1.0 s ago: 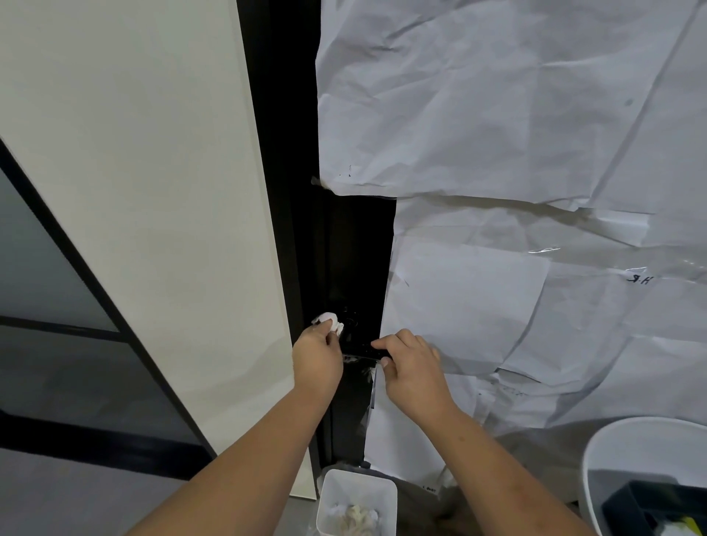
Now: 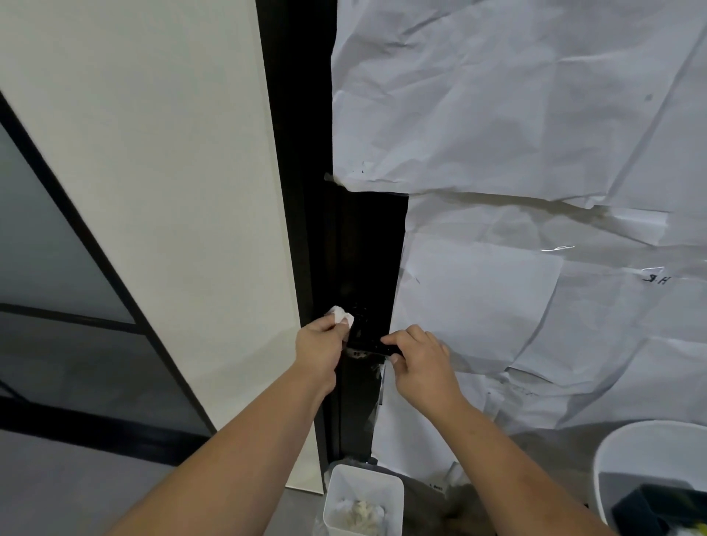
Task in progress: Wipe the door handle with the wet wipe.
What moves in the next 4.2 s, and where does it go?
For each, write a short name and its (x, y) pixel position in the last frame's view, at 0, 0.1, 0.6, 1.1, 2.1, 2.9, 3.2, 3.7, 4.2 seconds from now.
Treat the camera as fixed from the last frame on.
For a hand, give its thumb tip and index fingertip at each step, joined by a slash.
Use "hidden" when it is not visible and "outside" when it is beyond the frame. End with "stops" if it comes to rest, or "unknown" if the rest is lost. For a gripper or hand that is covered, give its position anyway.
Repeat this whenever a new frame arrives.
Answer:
white wet wipe: (341, 317) (340, 315) (340, 319) (358, 338) (377, 347) (382, 350) (384, 350) (386, 451) (377, 497)
left hand: (347, 324)/(343, 316) (345, 321)/(346, 311) (331, 292)/(349, 311) (351, 318)/(353, 324) (369, 341)/(365, 336) (371, 343)/(369, 340) (370, 351)/(369, 342) (364, 442)/(369, 432) (361, 497)/(363, 490)
right hand: (395, 356)/(382, 339) (396, 355)/(383, 338) (391, 345)/(382, 336) (375, 332)/(373, 307) (406, 360)/(399, 355) (415, 367)/(404, 359) (418, 366)/(409, 361) (409, 448)/(402, 441) (401, 504)/(389, 497)

